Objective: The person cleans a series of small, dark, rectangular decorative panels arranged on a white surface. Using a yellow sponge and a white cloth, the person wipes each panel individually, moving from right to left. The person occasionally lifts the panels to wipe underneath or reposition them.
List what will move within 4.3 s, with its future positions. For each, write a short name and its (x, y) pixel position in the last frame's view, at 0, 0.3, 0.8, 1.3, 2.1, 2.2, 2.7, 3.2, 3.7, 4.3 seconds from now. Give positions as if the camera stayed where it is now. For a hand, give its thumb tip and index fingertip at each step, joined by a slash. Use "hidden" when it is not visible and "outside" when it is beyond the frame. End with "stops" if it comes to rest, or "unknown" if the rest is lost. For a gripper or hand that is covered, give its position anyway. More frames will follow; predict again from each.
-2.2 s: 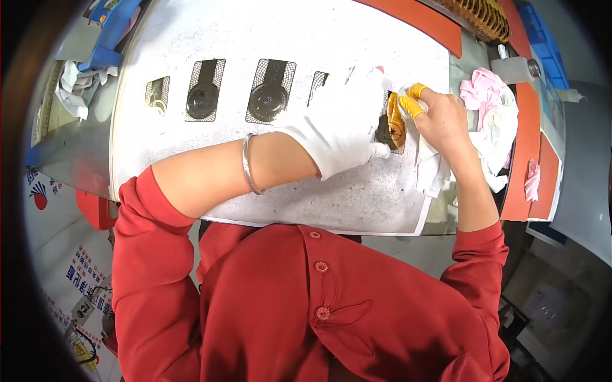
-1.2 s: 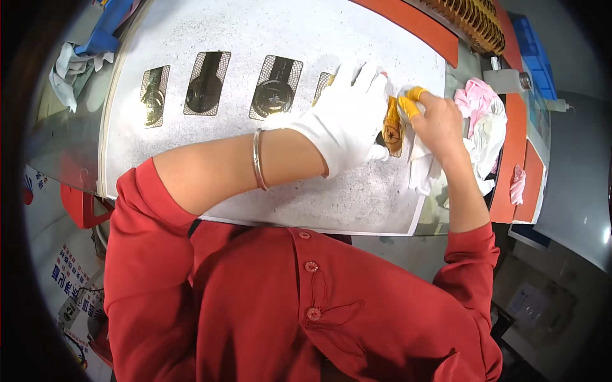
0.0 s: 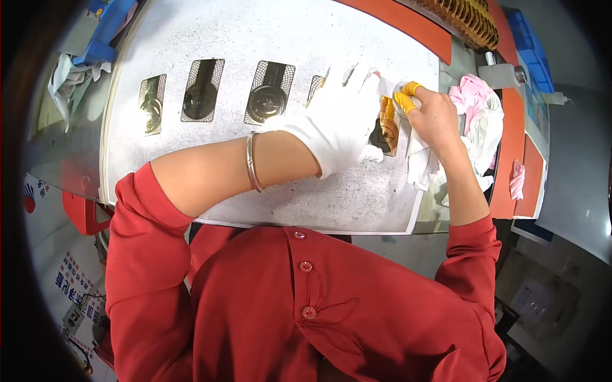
white wiping cloth with round pad: (419, 153) (423, 156) (387, 141) (385, 146) (384, 144) (385, 147) (483, 217) (427, 232) (424, 231) (423, 226)
left hand: (375, 148)/(380, 84) (343, 143)/(345, 61) (315, 120)/(326, 65) (308, 121)/(325, 62) (310, 122)/(323, 64) (308, 123)/(323, 64) (345, 99)/(338, 56) (449, 138)/(433, 117) (452, 93)/(438, 85) (430, 91)/(422, 79)
right hand: (408, 101)/(407, 92) (409, 104)/(408, 95) (354, 84)/(356, 78) (355, 87)/(354, 78) (357, 85)/(355, 77) (356, 86)/(354, 78) (496, 158)/(492, 157) (443, 196)/(440, 189) (451, 197)/(446, 192) (455, 191)/(449, 182)

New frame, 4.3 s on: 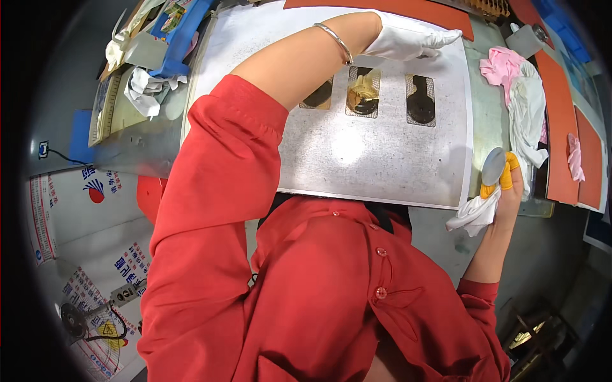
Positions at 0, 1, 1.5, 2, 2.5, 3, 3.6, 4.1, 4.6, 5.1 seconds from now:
white wiping cloth with round pad: (478, 205) (222, 3) (181, 10) (171, 12) (529, 190) (515, 136) (541, 162) (448, 142) (446, 143) (441, 163)
left hand: (449, 60)/(448, 56) (140, 74)/(118, 77) (165, 46)/(150, 49) (165, 45)/(152, 45) (451, 44)/(471, 20) (518, 92)/(522, 92) (497, 55)/(496, 23) (412, 124)/(398, 70) (416, 120)/(398, 69) (416, 120)/(409, 66)
right hand: (505, 163)/(499, 155) outside outside outside (548, 110)/(537, 113) (523, 98)/(524, 100) (549, 130)/(549, 126) (423, 78)/(431, 78) (427, 85)/(433, 83) (422, 105)/(431, 105)

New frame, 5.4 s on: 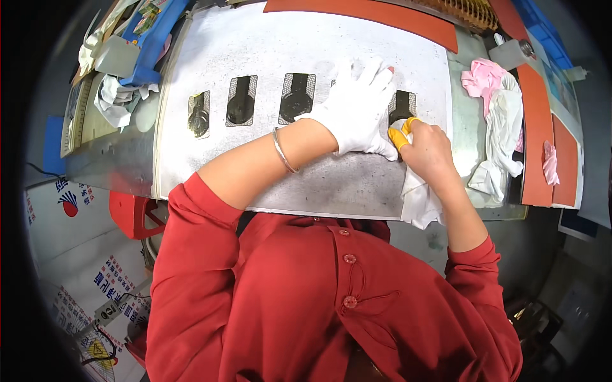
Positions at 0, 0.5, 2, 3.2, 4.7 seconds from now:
white wiping cloth with round pad: (417, 193) (416, 209) (357, 188) (334, 142) (291, 128)
left hand: (390, 148)/(392, 82) (369, 140)/(376, 69) (326, 136)/(335, 75) (286, 119)/(290, 62) (240, 123)/(232, 69)
right hand: (396, 134)/(411, 138) (396, 162)/(409, 156) (336, 124)/(355, 123) (309, 84)/(320, 77) (256, 77)/(265, 72)

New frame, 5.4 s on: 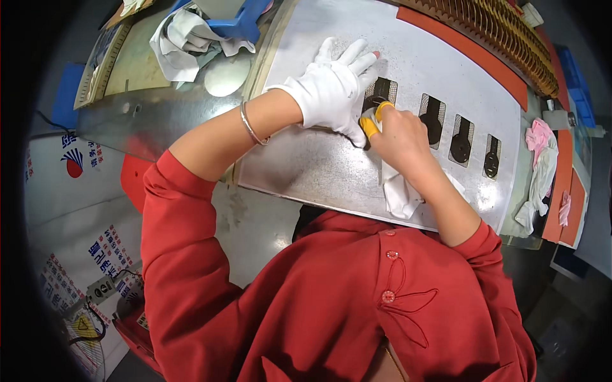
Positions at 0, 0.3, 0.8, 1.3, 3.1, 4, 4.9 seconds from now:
dark rectangular decorative panel: (321, 104) (321, 104) (321, 104) (321, 104) outside hidden hidden
dark rectangular decorative panel: (380, 100) (380, 100) (380, 100) (380, 100) (380, 100) (377, 105) outside
white wiping cloth with round pad: (399, 188) (404, 205) (367, 132) (357, 158) (485, 242) stops
left hand: (357, 131)/(375, 69) (346, 130)/(366, 58) (313, 130)/(304, 63) (307, 127)/(311, 67) outside (367, 124)/(382, 73) outside
right hand: (372, 125)/(385, 124) (371, 149)/(383, 143) (322, 76)/(335, 70) (313, 98)/(324, 96) (510, 220)/(509, 216) (517, 208)/(515, 204) (512, 216)/(510, 214)

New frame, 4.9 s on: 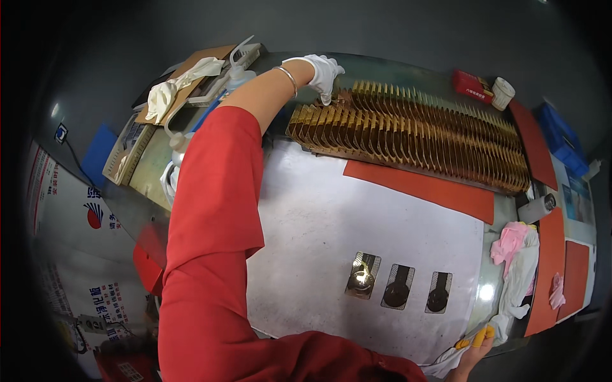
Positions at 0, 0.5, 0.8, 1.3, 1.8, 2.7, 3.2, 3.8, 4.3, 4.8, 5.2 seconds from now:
dark rectangular decorative panel: (362, 275) (362, 275) (365, 275) (364, 282) (342, 77) hidden hidden hidden hidden hidden hidden
dark rectangular decorative panel: (398, 286) (398, 286) (398, 286) (398, 286) (398, 286) (398, 286) (400, 284) (402, 298) (332, 78) (353, 90) hidden
white wiping cloth with round pad: (449, 357) (448, 357) (447, 355) (442, 352) (445, 359) (435, 356) (444, 353) (450, 351) (455, 354) (449, 360) (443, 355)
left hand: (324, 102)/(340, 70) (352, 124)/(347, 91) (351, 295)/(373, 249) (352, 301)/(372, 254) (334, 91)/(343, 53) (365, 103)/(368, 70) (389, 299)/(410, 258) (393, 311)/(409, 269) (330, 98)/(331, 53) (346, 108)/(363, 74) (415, 301)/(433, 239)

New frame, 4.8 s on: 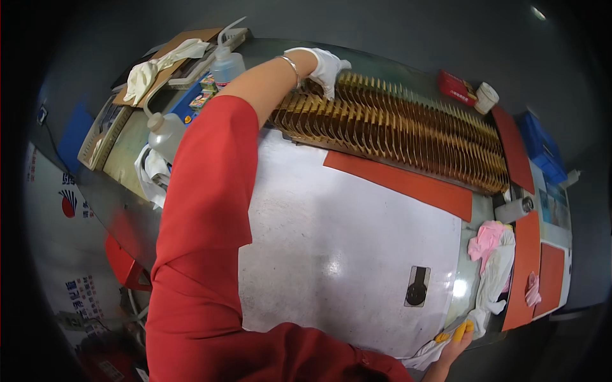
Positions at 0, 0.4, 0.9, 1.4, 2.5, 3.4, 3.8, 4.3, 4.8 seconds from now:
dark rectangular decorative panel: (417, 286) (417, 286) (416, 281) (374, 138) hidden hidden hidden hidden hidden
white wiping cloth with round pad: (428, 351) (427, 347) (424, 347) (428, 345) (428, 349) (504, 301) stops
slotted rack of gold panels: (397, 126) (397, 126) (397, 126) (397, 126) (397, 126) (397, 126) (397, 126) (397, 126) (396, 149)
left hand: (328, 98)/(348, 66) (395, 293)/(412, 232) (403, 300)/(411, 263) (375, 167)/(367, 106) (394, 187)/(419, 153) (384, 290)/(374, 260) (397, 295)/(387, 269) (372, 227)/(367, 224) (372, 193)/(397, 193)
right hand: (463, 324)/(459, 323) (457, 319)/(457, 316) (458, 314)/(455, 313) (464, 316)/(463, 313) (456, 310)/(455, 310) (543, 292)/(543, 289) (546, 284)/(546, 277) (543, 181)/(534, 171) (484, 173)/(475, 174)

